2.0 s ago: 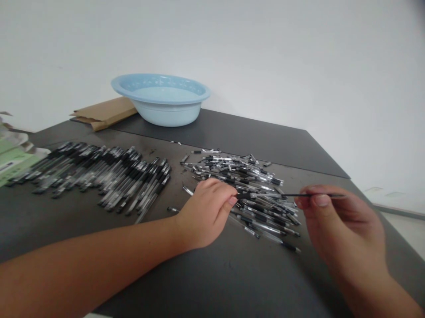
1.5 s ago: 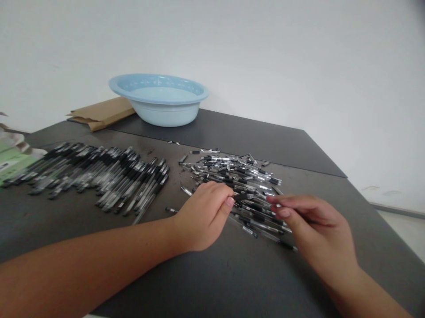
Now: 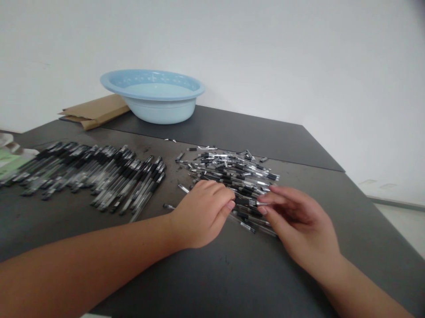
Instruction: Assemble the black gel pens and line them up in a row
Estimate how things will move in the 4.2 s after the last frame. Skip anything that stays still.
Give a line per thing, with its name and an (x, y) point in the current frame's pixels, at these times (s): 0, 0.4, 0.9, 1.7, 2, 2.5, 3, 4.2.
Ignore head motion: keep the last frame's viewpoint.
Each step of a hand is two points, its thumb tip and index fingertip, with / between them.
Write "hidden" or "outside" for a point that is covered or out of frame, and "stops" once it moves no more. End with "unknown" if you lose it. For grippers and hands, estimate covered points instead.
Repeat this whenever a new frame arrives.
black gel pen: (243, 201) (244, 206) (244, 207) (245, 207) (244, 207) (244, 212) (244, 241) (248, 258)
left hand: (233, 203)/(232, 206) (234, 207)/(233, 210) (234, 208)/(232, 211) (234, 209)/(232, 212) (234, 210)/(232, 213) (237, 220)/(236, 218) (242, 250)/(231, 241) (241, 262)/(234, 251)
right hand: (264, 211)/(270, 189) (259, 214)/(256, 209) (258, 218)/(253, 212) (259, 217)/(254, 214) (258, 216)/(253, 216) (258, 226)/(251, 214) (257, 168)/(252, 181) (209, 155)/(204, 155)

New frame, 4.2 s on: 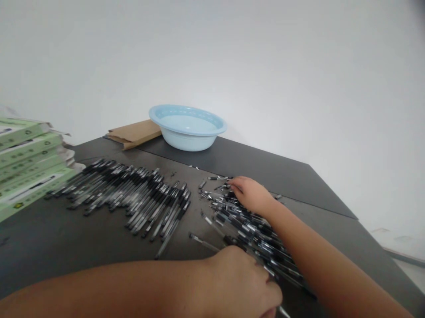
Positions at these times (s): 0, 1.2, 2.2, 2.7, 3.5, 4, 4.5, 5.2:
black gel pen: (281, 309) (271, 253) (270, 242) (268, 242) (269, 246) (273, 250) (270, 233) hidden
clear and black pen cap: hidden (287, 239) (283, 244) (285, 246) (284, 248) (285, 252) hidden hidden
pile of pen parts: (246, 223) (246, 223) (246, 223) (246, 223) (246, 223) (246, 223) (246, 223) (259, 220)
left hand: (274, 314)/(264, 298) (267, 258)/(268, 255) (259, 248)/(269, 236) (260, 243)/(262, 240) (264, 251)/(272, 242) (263, 250)/(269, 248) (263, 237)/(268, 228) (190, 222)/(196, 202)
right hand: (233, 187)/(227, 185) (288, 242)/(282, 234) (285, 249)/(278, 243) (287, 252)/(281, 244) (285, 254)/(279, 245) (286, 257)/(280, 252) (284, 245)/(282, 221) (211, 253)/(210, 217)

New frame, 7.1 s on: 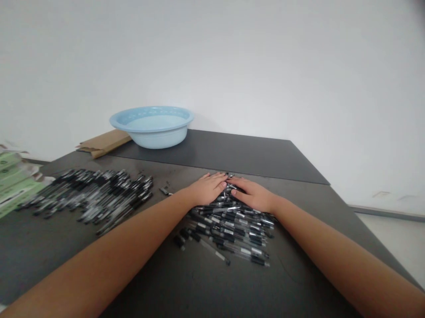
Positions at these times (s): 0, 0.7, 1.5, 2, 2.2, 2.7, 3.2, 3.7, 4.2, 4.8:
pile of pen parts: (227, 216) (230, 214) (219, 204) stops
black gel pen: hidden hidden hidden hidden hidden hidden hidden (228, 235) (228, 255) (232, 250)
left hand: (226, 183)/(228, 177) (214, 246)/(217, 209) (205, 216)/(212, 214) (205, 216)/(210, 215) (205, 215)/(211, 214) (208, 215)/(211, 214) (206, 214)/(208, 215) (204, 203)/(208, 203) (210, 205)/(205, 204) (203, 199)/(199, 200)
right hand: (231, 192)/(223, 181) (247, 258)/(239, 217) (239, 234)/(238, 231) (244, 226)/(243, 226) (241, 232)/(242, 236) (244, 233)/(243, 232) (243, 236)/(238, 231) (236, 242)/(235, 242) (223, 268)/(240, 278) (224, 259)/(236, 278)

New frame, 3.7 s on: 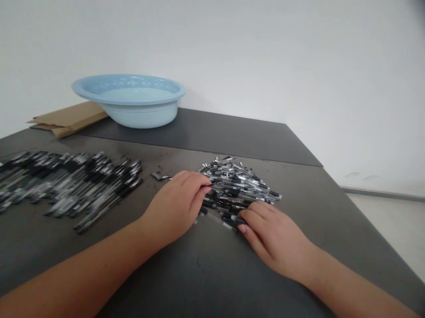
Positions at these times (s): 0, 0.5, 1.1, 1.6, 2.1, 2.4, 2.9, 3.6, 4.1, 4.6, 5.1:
black gel pen: (232, 221) (235, 241) (238, 236) (238, 235) (238, 235) (238, 235) (257, 226) (252, 234) (252, 234) (253, 231) (243, 232)
silver pen tip: hidden hidden hidden hidden hidden hidden hidden hidden hidden (207, 176) (226, 211)
left hand: (207, 189)/(210, 189) (217, 191)/(210, 191) (207, 184)/(202, 186) (206, 184)/(202, 186) (207, 184)/(202, 186) (208, 184)/(203, 186) (200, 188)/(207, 176) (200, 180)/(206, 179) (200, 181)/(201, 183) (207, 178)/(209, 177) (223, 209)/(227, 210)
right hand: (242, 227)/(239, 226) (230, 255)/(250, 263) (232, 246)/(244, 263) (232, 246)/(244, 263) (233, 244)/(243, 262) (233, 244)/(243, 262) (256, 229)/(245, 243) (245, 244)/(237, 242) (244, 245)/(238, 244) (249, 243)/(237, 239) (247, 246)/(240, 250)

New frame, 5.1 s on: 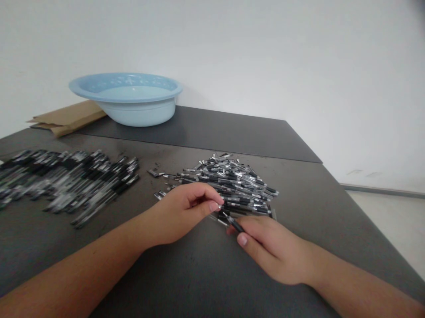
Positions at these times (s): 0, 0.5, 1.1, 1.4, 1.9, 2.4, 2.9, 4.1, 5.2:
black gel pen: (236, 227) (234, 229) (234, 225) (234, 223) (233, 215) (231, 209) (230, 209) (242, 207) (244, 191)
silver pen tip: (220, 206) (226, 221) (225, 218) (226, 218) hidden hidden hidden hidden hidden
left hand: (217, 204)/(221, 206) (222, 219)/(227, 223) (225, 220)/(224, 219) (223, 218)/(225, 220) (222, 211)/(223, 209) (221, 212)/(219, 206) (219, 203)/(219, 201) (214, 194)/(211, 200) (220, 207)/(220, 204)
right hand: (239, 240)/(233, 245) (236, 242)/(239, 250) (235, 236)/(237, 229) (238, 228)/(234, 230) (238, 236)/(239, 218) (248, 218)/(243, 220) (246, 218)/(242, 218) (254, 218)/(251, 214) (252, 205)/(251, 209)

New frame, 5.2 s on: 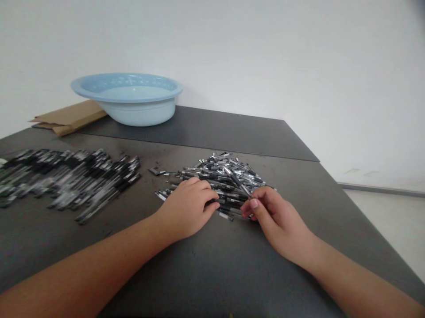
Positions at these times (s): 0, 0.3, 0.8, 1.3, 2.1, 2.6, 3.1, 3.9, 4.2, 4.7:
black gel pen: (242, 188) (242, 188) (238, 192) (237, 194) (229, 205) (229, 194) (94, 215) (127, 216) (126, 197) hidden
clear and black pen cap: hidden hidden (200, 180) (199, 181) (209, 203) (210, 186) hidden hidden hidden hidden
left hand: (219, 204)/(219, 202) (218, 199)/(218, 201) (201, 182)/(203, 179) (202, 185)/(201, 180) (208, 205)/(208, 201) (207, 177)/(216, 183) (117, 217)/(131, 190) (130, 220)/(134, 200) (123, 202)/(127, 197) (170, 190)/(169, 170)
right hand: (251, 202)/(249, 206) (251, 202)/(249, 207) (257, 201)/(254, 205) (257, 201)/(256, 209) (254, 208)/(250, 213) (250, 202)/(249, 210) (245, 232)/(243, 197) (242, 220)/(250, 225) (240, 221)/(250, 227) (257, 185)/(259, 175)

